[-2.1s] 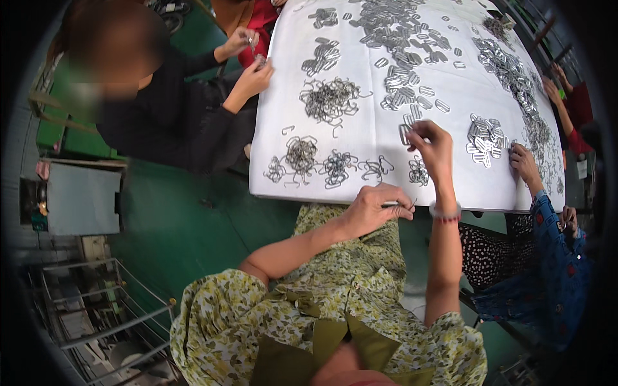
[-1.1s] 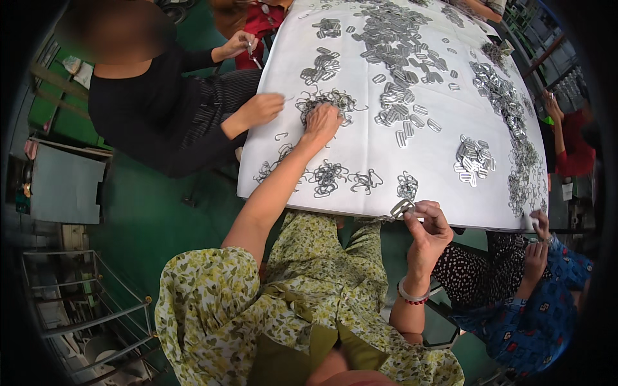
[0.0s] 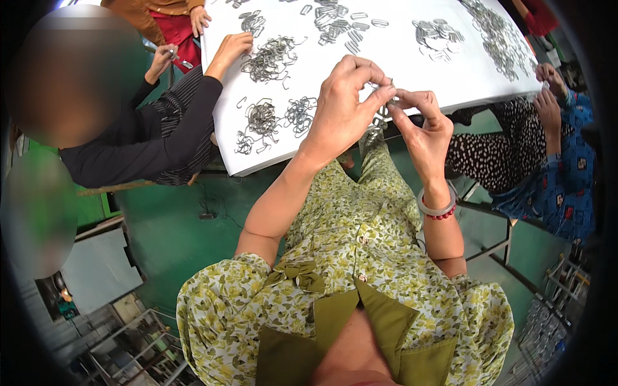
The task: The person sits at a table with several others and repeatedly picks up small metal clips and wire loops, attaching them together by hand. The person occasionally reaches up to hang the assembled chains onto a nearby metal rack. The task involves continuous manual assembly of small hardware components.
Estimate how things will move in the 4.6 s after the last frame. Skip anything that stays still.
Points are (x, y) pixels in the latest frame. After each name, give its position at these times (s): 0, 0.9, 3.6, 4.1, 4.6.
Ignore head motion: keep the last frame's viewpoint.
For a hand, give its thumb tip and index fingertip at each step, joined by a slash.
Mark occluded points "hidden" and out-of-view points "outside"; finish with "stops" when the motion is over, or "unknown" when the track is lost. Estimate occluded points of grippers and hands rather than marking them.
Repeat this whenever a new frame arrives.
chain of metal clips and wire hooks: (384, 109) (568, 261) hidden hidden hidden
left hand: (389, 93)/(384, 84) (433, 146)/(432, 146) (267, 93)/(259, 93) (276, 78)/(274, 77) (298, 58)/(299, 57)

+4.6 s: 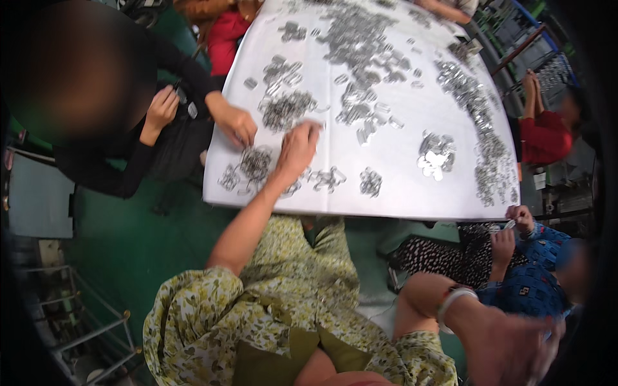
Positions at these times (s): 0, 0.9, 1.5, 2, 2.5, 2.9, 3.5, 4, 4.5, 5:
chain of metal clips and wire hooks: hidden hidden (368, 185) (346, 190) (352, 187) (359, 195) (376, 196) (385, 202) (391, 214) (399, 231)
flat slotted metal clip: hidden hidden hidden (380, 129) (380, 132) (373, 187) hidden hidden hidden hidden
left hand: (318, 132)/(318, 131) (351, 177)/(351, 173) (363, 185)/(364, 180) (349, 191)/(350, 189) (355, 190)/(356, 185) (358, 201)/(357, 194) (363, 210)/(361, 204) (325, 169)/(325, 154) (291, 123)/(290, 121) (331, 166)/(328, 161)
right hand: (534, 349)/(554, 306) (360, 151)/(366, 146) (364, 192)/(371, 175) (373, 130)/(377, 128) (371, 140)/(376, 136) (373, 189)/(373, 187) (381, 203)/(397, 189) (388, 209)/(404, 196) (394, 222)/(411, 209) (400, 240)/(420, 227)

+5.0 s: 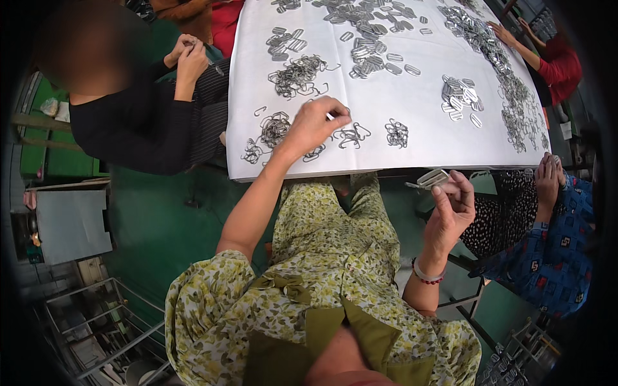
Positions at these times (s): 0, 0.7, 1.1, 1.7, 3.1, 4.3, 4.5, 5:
chain of metal clips and wire hooks: (431, 179) (434, 186) (423, 186) (405, 177) (389, 176) (404, 169) (403, 169) (404, 175)
left hand: (348, 121)/(345, 117) (335, 104)/(334, 100) (303, 83)/(300, 82) (390, 172)/(390, 163) (394, 187)/(391, 176) (348, 126)/(349, 114) (318, 89)/(317, 86) (320, 80)/(320, 77)
right hand: (433, 189)/(452, 172) (437, 193)/(455, 177) (426, 193)/(444, 177) (403, 188)/(418, 172) (382, 84)/(370, 72) (409, 178)/(422, 160) (409, 180)/(421, 165) (407, 185)/(418, 172)

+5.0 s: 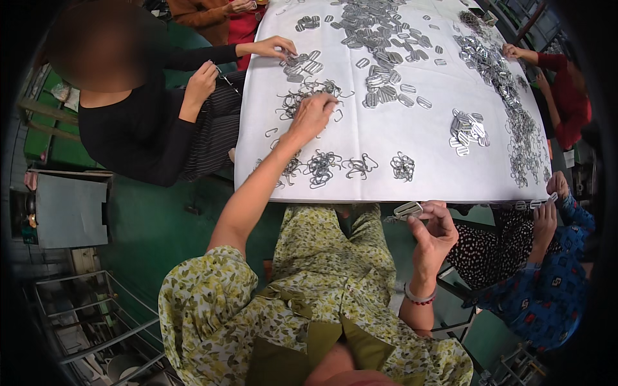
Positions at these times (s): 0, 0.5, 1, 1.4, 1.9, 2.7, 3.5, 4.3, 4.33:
chain of metal clips and wire hooks: (407, 210) (402, 204) (396, 200) (384, 203) (404, 202) (411, 208) (427, 224) (423, 220) (424, 220)
flat slotted metal clip: (424, 102) (424, 102) (424, 102) (422, 103) (436, 175) hidden hidden hidden hidden
left hand: (333, 107)/(333, 103) (395, 205)/(394, 197) (396, 205)/(397, 201) (395, 210)/(395, 203) (415, 212)/(415, 202) (282, 120)/(283, 116) (305, 126)/(306, 125) (292, 167)/(293, 163) (290, 167)/(291, 163)
right hand: (408, 220)/(420, 209) (402, 213)/(409, 204) (435, 160)/(439, 144) (424, 110)/(422, 103) (439, 179)/(445, 162) (433, 216)/(446, 205) (440, 229)/(454, 220) stops

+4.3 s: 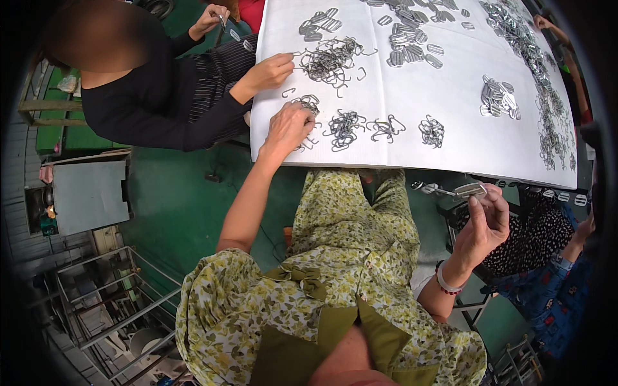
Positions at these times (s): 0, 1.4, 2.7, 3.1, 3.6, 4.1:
chain of metal clips and wire hooks: (454, 190) (458, 194) (464, 202) stops
left hand: (310, 125)/(311, 121) (366, 132)/(367, 124) (387, 129)/(391, 124) (393, 121)/(390, 118) (300, 104)/(295, 96) (312, 116)/(313, 91)
right hand: (469, 203)/(484, 192) (468, 206)/(484, 197) (470, 212)/(487, 204) (476, 214)/(492, 204) (475, 209)/(489, 198) (476, 209)/(492, 198)

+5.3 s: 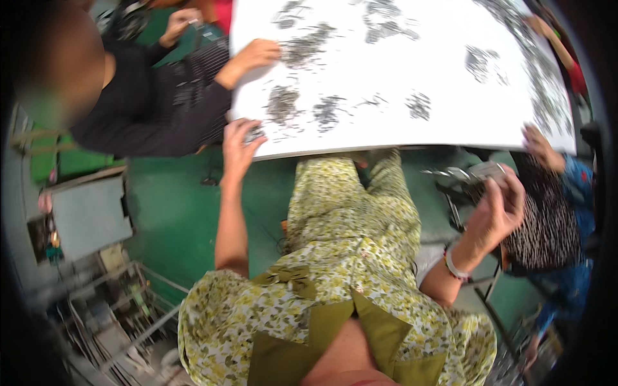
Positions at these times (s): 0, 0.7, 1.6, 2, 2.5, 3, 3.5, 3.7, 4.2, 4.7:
chain of metal clips and wire hooks: (470, 173) (480, 172) (484, 164) (476, 163) (479, 173) (482, 178) (475, 185) (478, 184) (475, 167) (487, 169)
small bunch of wire hooks: (253, 135) (256, 123) (249, 108) (242, 110) (233, 113) (224, 116) (417, 72) hidden hidden hidden
left hand: (265, 140)/(259, 124) (265, 129)/(262, 116) (250, 106)/(252, 103) (239, 99)/(246, 98) (230, 117)/(236, 106) (217, 111)/(216, 104) (419, 79)/(427, 73) (414, 89)/(425, 82) (293, 103)/(296, 93) (295, 119)/(296, 115)
right hand: (487, 184)/(503, 172) (500, 184)/(511, 174) (502, 173)/(515, 161) (502, 174)/(514, 162) (505, 184)/(516, 173) (497, 186)/(512, 175) (494, 199)/(510, 184) (500, 195)/(513, 181) (500, 179)/(513, 166) (503, 181)/(516, 168)

